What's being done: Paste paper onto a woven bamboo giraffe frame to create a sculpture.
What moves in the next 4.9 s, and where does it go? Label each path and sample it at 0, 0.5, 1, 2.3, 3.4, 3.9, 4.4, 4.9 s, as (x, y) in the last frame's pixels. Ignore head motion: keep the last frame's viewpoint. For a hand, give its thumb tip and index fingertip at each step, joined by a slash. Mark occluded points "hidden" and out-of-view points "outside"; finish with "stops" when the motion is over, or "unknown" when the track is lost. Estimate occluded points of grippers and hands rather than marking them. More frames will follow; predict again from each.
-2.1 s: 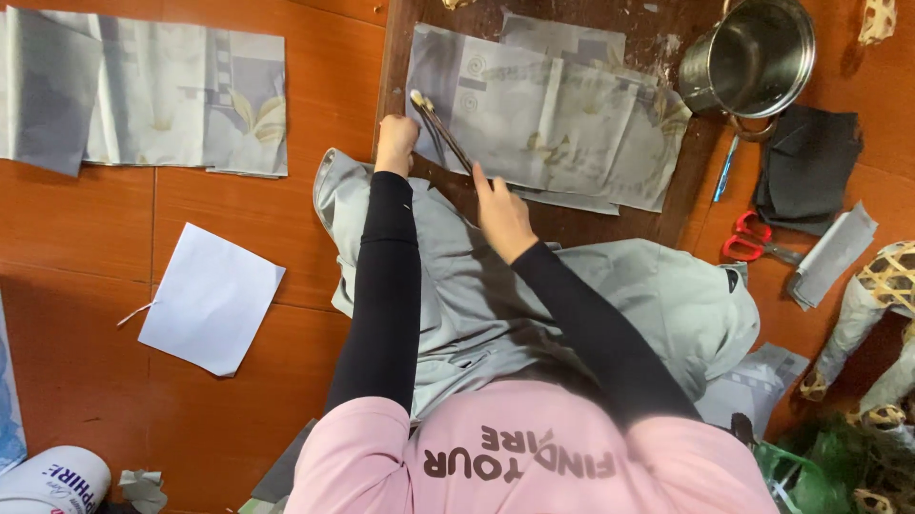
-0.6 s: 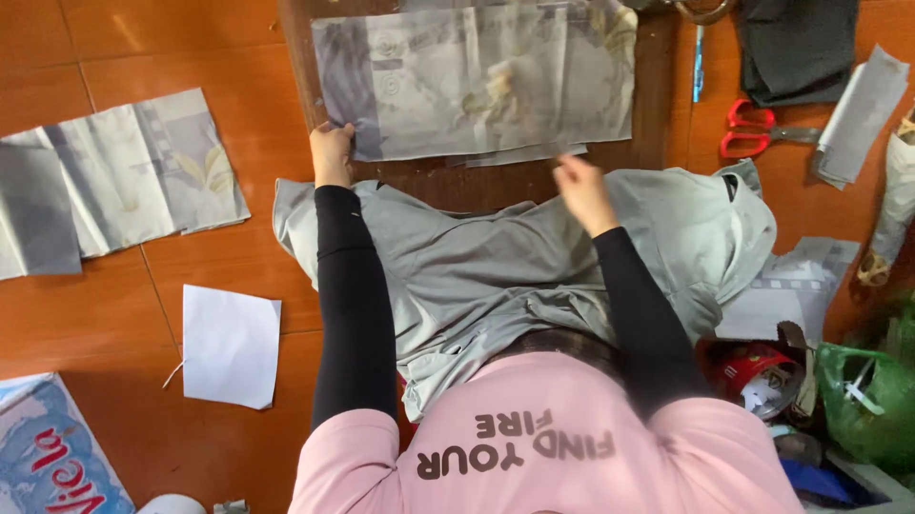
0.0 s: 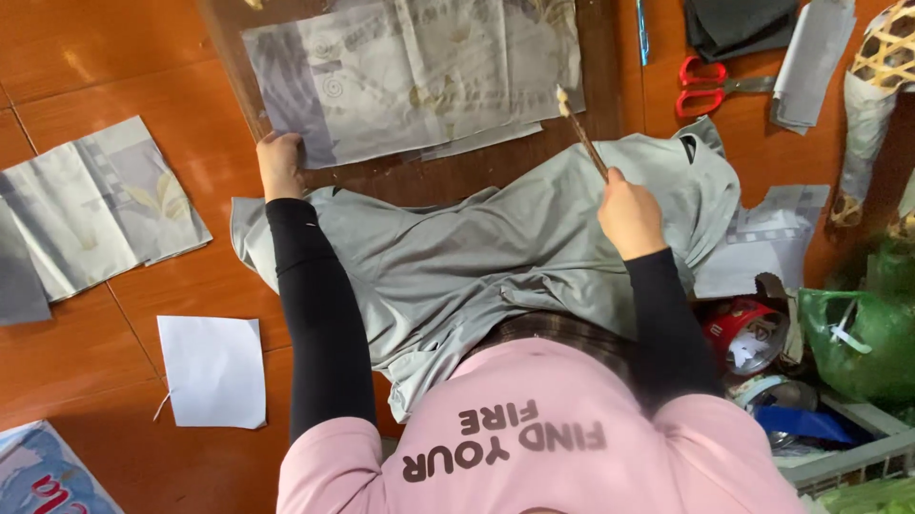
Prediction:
wooden glue brush: (585, 138) outside hidden outside stops
partly papered bamboo giraffe frame: hidden outside outside (348, 68) (438, 117) (427, 136) (399, 141) (410, 136)
left hand: (298, 133)/(296, 130) (291, 133)/(280, 121) (275, 105)/(258, 94) (378, 161)/(359, 137) (393, 184)/(349, 142) (396, 187)/(377, 164) (391, 195)/(384, 175) (402, 198)/(395, 181)
right hand: (605, 189)/(609, 175) (646, 54)/(660, 33) outside (465, 150)/(470, 113) (473, 164)/(475, 142) (467, 164)/(473, 145) (476, 198)/(471, 168) (460, 162)/(466, 138)

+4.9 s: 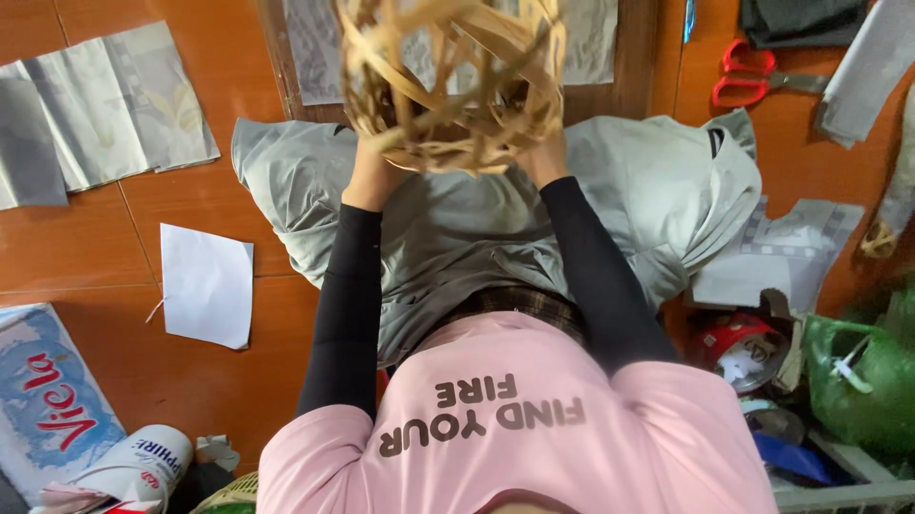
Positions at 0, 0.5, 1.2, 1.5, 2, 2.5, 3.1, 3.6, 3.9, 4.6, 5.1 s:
gray patterned paper sheet: (322, 50) (322, 50) (322, 50) (322, 50) (322, 50) (322, 50) (322, 50) (322, 50) (426, 2) outside outside
partly papered bamboo giraffe frame: (453, 79) (478, 60) (499, 16) (477, 27) (444, 76) (449, 107) (414, 42) outside stops
left hand: (432, 149)/(428, 129) (414, 142)/(393, 97) (603, 78)/(616, 9) (529, 70)/(527, 27) (572, 287)/(576, 241) (422, 151)/(399, 118) (411, 138)/(407, 105) (294, 17)/(275, 6) (330, 33)/(295, 28) (263, 49)/(244, 21) (194, 104)/(145, 46)
right hand: (497, 124)/(509, 99) (514, 133)/(516, 111) (512, 108)/(524, 76) (511, 114)/(522, 80) (505, 118)/(508, 97) (515, 141)/(512, 121) (509, 145)/(513, 123) (631, 26)/(643, 22) (636, 19)/(632, 29) (709, 50)/outside (710, 114)/(735, 40)

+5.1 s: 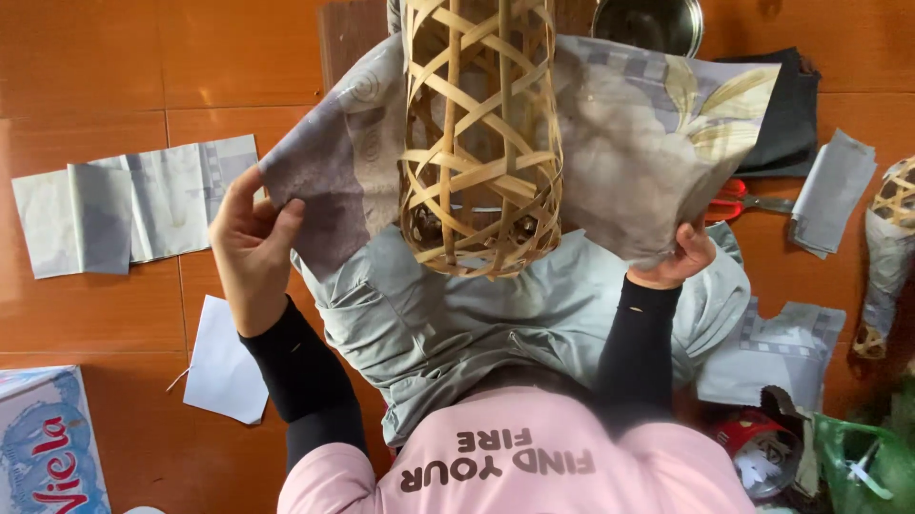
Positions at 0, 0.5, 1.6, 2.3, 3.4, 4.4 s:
gray patterned paper sheet: (565, 150) (566, 177) (578, 229) (542, 186) (448, 200) (436, 168)
partly papered bamboo giraffe frame: (480, 128) (480, 128) (480, 128) (467, 147) (447, 121) (429, 144)
left hand: (297, 206)/(274, 167) (292, 190)/(282, 156) (394, 198)/(406, 167) (443, 205)/(454, 149) (436, 154)/(331, 79) (365, 98)/(380, 85)
right hand: (684, 231)/(694, 181) (693, 245)/(701, 188) (669, 200)/(660, 149) (549, 167)/(528, 136) (449, 245)/(429, 172) (493, 251)/(499, 219)

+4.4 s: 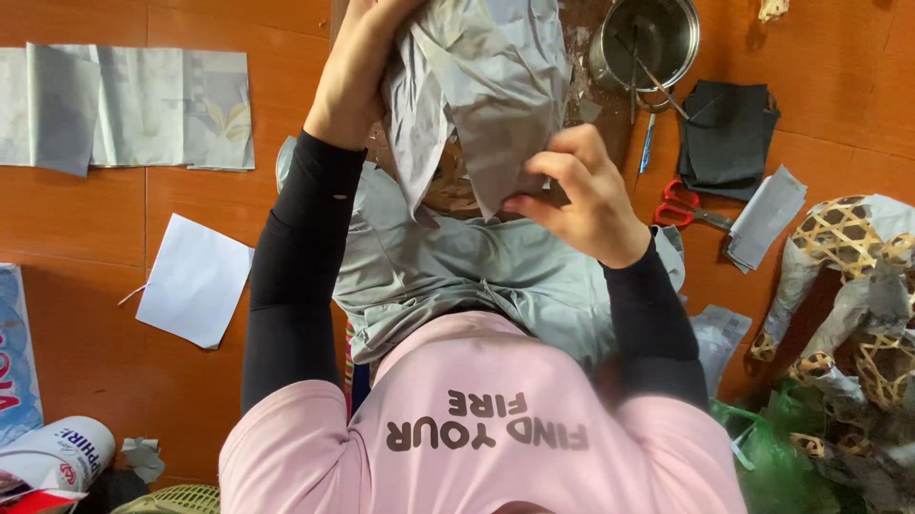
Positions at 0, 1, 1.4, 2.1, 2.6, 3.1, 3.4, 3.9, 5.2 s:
gray patterned paper sheet: (479, 93) (446, 47) (436, 3) (459, 18) (636, 78) (615, 97) (628, 98) (623, 93) (336, 185)
partly papered bamboo giraffe frame: (479, 64) (453, 47) outside (426, 4) (513, 38) (497, 68) (512, 67) (501, 59) (367, 212)
left hand: outside outside outside (319, 15)/outside (412, 123)/(400, 107) (402, 132)/(385, 104) (406, 121)/(386, 90) (403, 122)/(387, 98) (491, 236)/(496, 217)
right hand: (518, 193)/(538, 157) (538, 138)/(546, 100) (483, 183)/(495, 160) (537, 175)/(546, 153) (541, 141)/(539, 131) (540, 156)/(543, 153) (552, 160)/(557, 138) (570, 130)/(583, 86) (622, 296)/(639, 249)

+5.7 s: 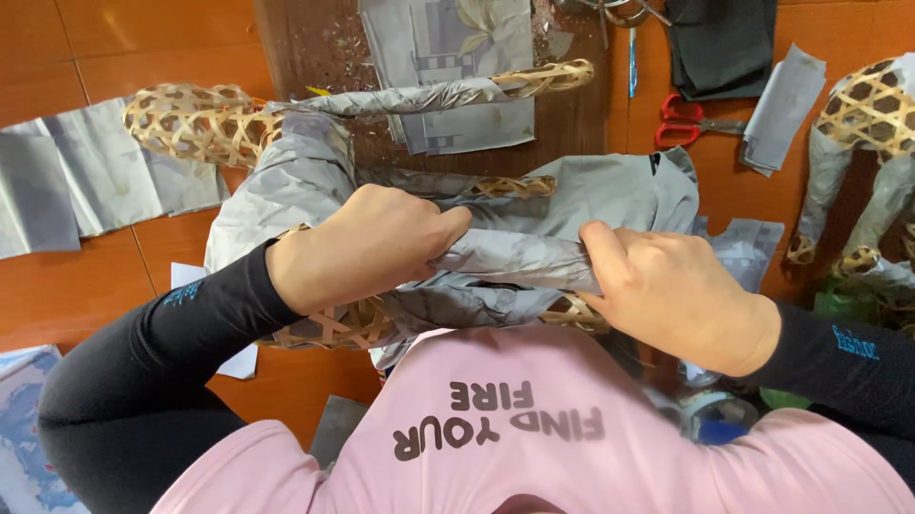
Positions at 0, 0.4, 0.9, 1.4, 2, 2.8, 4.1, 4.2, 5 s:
gray patterned paper sheet: (279, 197) (288, 185) hidden hidden (457, 6) (601, 16) (603, 16) (599, 12) outside
partly papered bamboo giraffe frame: (307, 221) (315, 211) (332, 219) (273, 116) outside (466, 23) (459, 14) (454, 12) outside
left hand: (429, 261)/(432, 235) (436, 263)/(436, 235) (458, 200)/(482, 77) (183, 326)/(294, 300) (314, 109)/(277, 90) (376, 115)/(344, 97) (384, 150)/(332, 111) (383, 152)/(334, 114) (370, 158)/(338, 133)
right hand: (585, 294)/(604, 250) (591, 292)/(616, 248) (550, 308)/(522, 253) (573, 218)/(510, 171) (552, 120)/(564, 43) (521, 97)/(524, 84) (579, 84)/(584, 64) (602, 55)/(612, 36) (521, 122)/(534, 97)

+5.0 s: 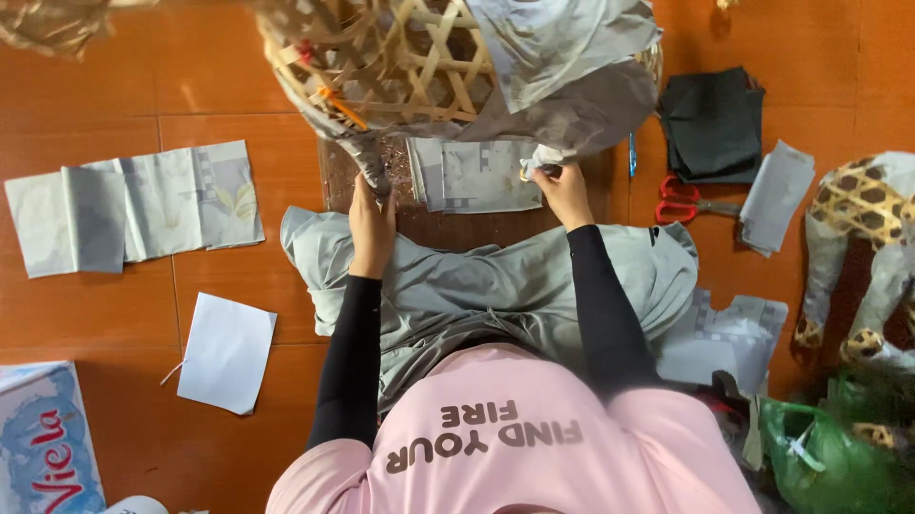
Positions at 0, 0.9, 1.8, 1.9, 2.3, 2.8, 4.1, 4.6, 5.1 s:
partly papered bamboo giraffe frame: (457, 64) (459, 55) outside (832, 16) (904, 57) outside outside outside outside
left hand: (395, 191)/(369, 168) (391, 192)/(367, 170) (750, 202)/(826, 181) (713, 242)/(764, 231) (523, 241)/(533, 224) (495, 257)/(505, 236) (493, 240)/(476, 183) (498, 243)/(486, 176) (509, 242)/(503, 173)
right hand: (531, 172)/(543, 152) (519, 177)/(531, 165) (717, 136)/(700, 121) (821, 112)/(796, 95) outside outside outside outside outside

